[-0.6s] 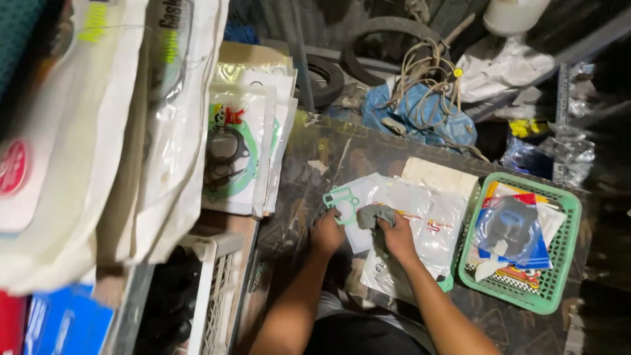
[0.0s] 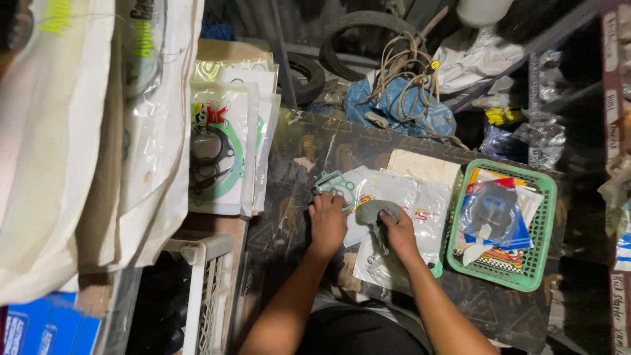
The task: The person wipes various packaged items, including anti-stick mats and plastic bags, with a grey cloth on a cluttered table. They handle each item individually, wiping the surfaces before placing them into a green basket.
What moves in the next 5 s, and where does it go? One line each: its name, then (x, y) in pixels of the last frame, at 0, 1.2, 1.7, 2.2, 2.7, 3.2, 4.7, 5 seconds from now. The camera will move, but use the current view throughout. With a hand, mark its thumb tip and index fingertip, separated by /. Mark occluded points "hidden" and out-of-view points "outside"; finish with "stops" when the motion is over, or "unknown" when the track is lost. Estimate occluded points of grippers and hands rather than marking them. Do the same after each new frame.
green gasket: (335, 190) (477, 237) (484, 244) (486, 250) (490, 253) (491, 254) (510, 261) (510, 263)
grey cloth: (376, 214) (505, 231) (516, 240) (518, 247) (522, 248) (519, 249) (530, 257) (531, 257)
left hand: (350, 213)/(343, 207) (481, 216)/(476, 209) (479, 223)/(481, 216) (481, 223)/(484, 224) (480, 225)/(489, 224) (490, 229)/(494, 231) (513, 235)/(521, 239) (510, 236)/(526, 239)
right hand: (380, 215)/(381, 208) (485, 225)/(485, 231) (497, 231)/(494, 242) (497, 239)/(495, 251) (501, 240)/(497, 250) (503, 243)/(495, 248) (512, 248)/(507, 248) (514, 251)/(509, 249)

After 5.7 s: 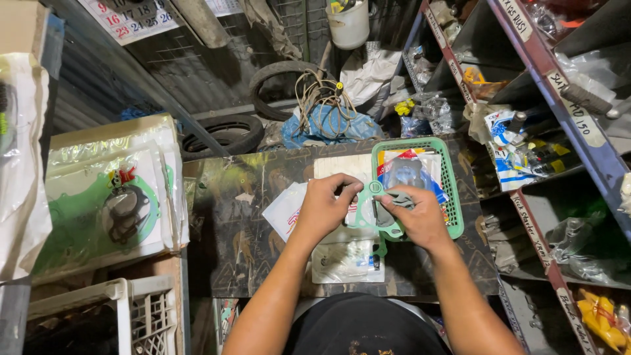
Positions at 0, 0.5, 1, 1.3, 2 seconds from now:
green gasket: (374, 210) (370, 207) (373, 204) (380, 205) (431, 207)
grey cloth: (396, 202) (395, 200) (398, 198) (405, 201) (460, 191)
left hand: (356, 187)/(361, 187) (355, 185)/(350, 183) (343, 180)/(357, 181) (359, 178)/(364, 180) (400, 189)/(408, 191)
right hand: (381, 199)/(379, 199) (382, 196)/(379, 195) (385, 194)/(383, 191) (392, 199)/(391, 194) (471, 179)/(456, 170)

